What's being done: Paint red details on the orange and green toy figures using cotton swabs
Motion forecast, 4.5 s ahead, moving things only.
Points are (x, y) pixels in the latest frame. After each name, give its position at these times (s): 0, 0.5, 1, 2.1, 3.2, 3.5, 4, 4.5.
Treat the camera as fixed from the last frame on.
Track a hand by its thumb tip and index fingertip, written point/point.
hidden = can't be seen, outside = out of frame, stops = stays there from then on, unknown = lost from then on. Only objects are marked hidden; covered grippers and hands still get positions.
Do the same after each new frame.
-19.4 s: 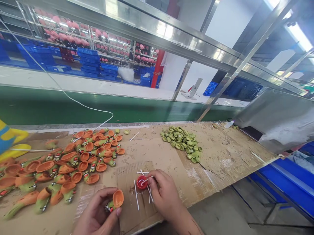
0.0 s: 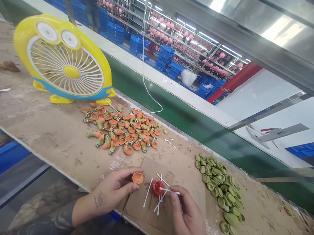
orange and green toy figure: (137, 178) (139, 187) (139, 190) (140, 188) (137, 184) (138, 185) (138, 185) (137, 188)
white cotton swab: (169, 191) (167, 191) (155, 196) (166, 189) (169, 191) (165, 189) (158, 194) (154, 192)
left hand: (139, 185)/(143, 173) (139, 196)/(142, 186) (140, 196)/(142, 190) (140, 196)/(146, 186) (135, 192)/(147, 181) (136, 193)/(143, 177) (135, 194)/(143, 182) (136, 199)/(144, 187)
right hand: (170, 191)/(166, 190) (171, 192)/(165, 193) (160, 197)/(155, 196) (170, 188)/(165, 191) (173, 193)/(168, 193) (166, 190)/(162, 190) (165, 196)/(160, 195) (159, 195)/(153, 194)

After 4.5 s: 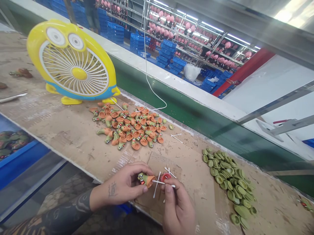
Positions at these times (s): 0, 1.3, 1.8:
white cotton swab: (163, 183) (163, 179) (178, 184)
left hand: (146, 190)/(153, 178) (149, 177)/(148, 176) (148, 173)/(148, 174)
right hand: (168, 185)/(162, 184) (168, 179)/(162, 180) (182, 183)/(177, 182)

